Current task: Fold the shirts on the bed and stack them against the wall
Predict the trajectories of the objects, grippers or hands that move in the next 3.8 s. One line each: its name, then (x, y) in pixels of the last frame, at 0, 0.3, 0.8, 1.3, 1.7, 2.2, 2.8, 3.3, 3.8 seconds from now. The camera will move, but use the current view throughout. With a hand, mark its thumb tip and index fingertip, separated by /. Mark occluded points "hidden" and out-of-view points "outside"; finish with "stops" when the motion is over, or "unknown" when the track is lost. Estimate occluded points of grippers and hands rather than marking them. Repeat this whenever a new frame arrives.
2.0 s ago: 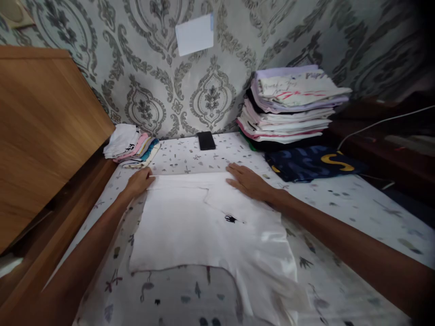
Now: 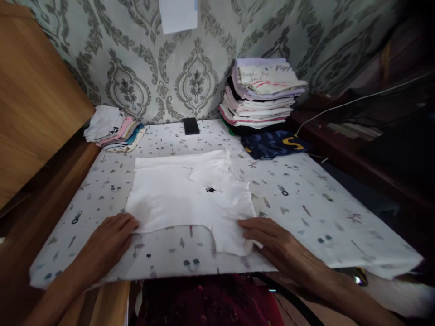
white shirt with small black print: (190, 195) (186, 182) (188, 179) (188, 177) (189, 178) (192, 176) (190, 177) (183, 177) (188, 176)
left hand: (132, 234)/(139, 232) (132, 204)/(131, 203) (137, 188)/(133, 183) (140, 185)/(135, 181) (139, 184)/(136, 181) (169, 169)/(171, 165) (189, 160)/(190, 162) (140, 177)/(139, 180) (136, 180)/(134, 182)
right hand: (255, 243)/(239, 239) (238, 185)/(238, 192) (235, 157)/(232, 159) (242, 180)/(236, 171) (220, 155)/(219, 157) (223, 151)/(219, 152) (208, 173)/(207, 161) (207, 173)/(202, 165) (183, 195)/(175, 186)

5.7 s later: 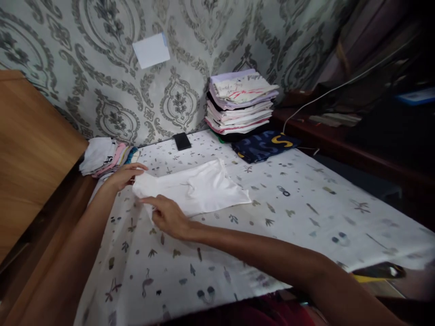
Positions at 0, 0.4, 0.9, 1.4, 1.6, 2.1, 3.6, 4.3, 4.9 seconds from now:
white shirt with small black print: (190, 189) (199, 189) (200, 188) (200, 186) (196, 191) (196, 191) (201, 188) stops
right hand: (155, 213)/(138, 202) (186, 208)/(182, 208) (193, 213)/(183, 210) (196, 201)/(189, 200) (193, 178)/(190, 178) (185, 176)/(185, 181) (167, 200)/(170, 184) (167, 200)/(170, 186) (163, 196)/(167, 181)

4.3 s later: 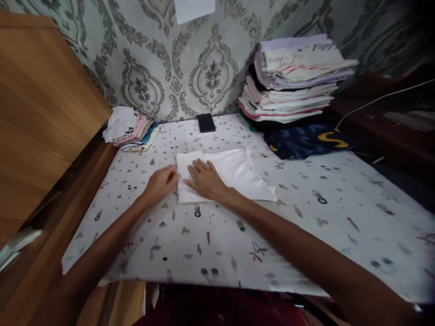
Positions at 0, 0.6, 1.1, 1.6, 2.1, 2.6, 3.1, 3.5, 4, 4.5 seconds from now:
white shirt with small black print: (219, 176) (220, 175) (221, 174) (237, 171) (246, 169) (238, 174) (238, 175) (239, 176) (239, 173) (247, 171)
left hand: (178, 174)/(175, 178) (177, 201)/(175, 203) (197, 167)/(188, 167) (238, 167)/(241, 159) (260, 188)/(258, 170) (239, 140)/(242, 144) (254, 143)/(248, 146) (252, 143)/(251, 145) (224, 146)/(224, 146) (255, 209)/(258, 193)
right hand: (184, 179)/(188, 166) (180, 175)/(185, 161) (213, 146)/(199, 148) (242, 161)/(228, 150) (264, 161)/(259, 143) (241, 173)/(236, 163) (238, 175)/(234, 163) (237, 178)/(234, 164) (237, 181)/(236, 164) (255, 164)/(245, 160)

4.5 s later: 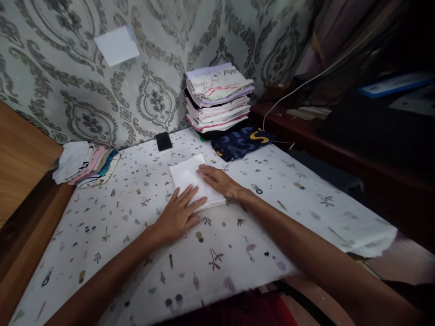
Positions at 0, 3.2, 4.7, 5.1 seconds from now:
white shirt with small black print: (195, 183) hidden (241, 140) (241, 140)
white shirt with orange cartoon print: (72, 159) (129, 186) (140, 191) (140, 195)
left hand: (204, 217)/(207, 200) (135, 203)/(136, 207) (140, 195)/(141, 192) (142, 200)/(147, 203)

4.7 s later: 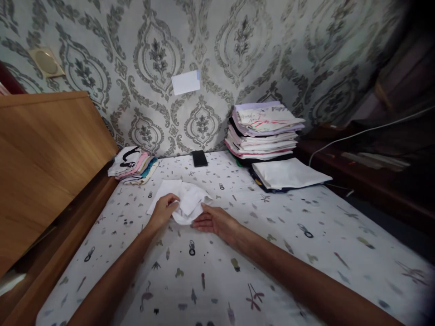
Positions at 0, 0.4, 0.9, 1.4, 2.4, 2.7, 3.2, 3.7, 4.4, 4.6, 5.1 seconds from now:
white shirt with orange cartoon print: (180, 200) (183, 204) (197, 208) (205, 254) (200, 241) (193, 226) (194, 226) (194, 225) (195, 224) (194, 228) (193, 236)
left hand: (180, 204)/(180, 201) (188, 209)/(189, 213) (147, 203)/(144, 206) (141, 237)/(137, 242) (151, 198)/(147, 198) (145, 196)/(143, 197) (163, 197)/(165, 198) (156, 196)/(158, 190) (145, 255)/(152, 254) (135, 272)/(144, 267) (171, 291)/(186, 276)
right hand: (199, 202)/(197, 212) (204, 208)/(207, 209) (231, 190)/(236, 194) (256, 236)/(245, 224) (209, 173)/(214, 172) (215, 173)/(214, 171) (197, 192)/(193, 191) (209, 184)/(206, 178) (239, 296)/(226, 295) (247, 286)/(237, 287) (250, 309)/(221, 293)

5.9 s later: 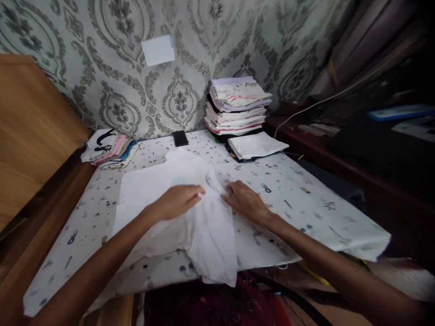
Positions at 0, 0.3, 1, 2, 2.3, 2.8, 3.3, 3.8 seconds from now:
left hand: (200, 196)/(206, 196) (209, 166)/(215, 165) (171, 224)/(174, 220) (204, 280)/(208, 276) (154, 252)/(159, 253) (133, 261)/(134, 264) (152, 199)/(149, 186) (136, 182)/(130, 175)
right hand: (225, 194)/(227, 191) (228, 195)/(230, 195) (228, 280)/(211, 256) (229, 270)/(236, 279) (184, 254)/(182, 254) (170, 263)/(173, 264) (162, 198)/(158, 189) (188, 158)/(186, 158)

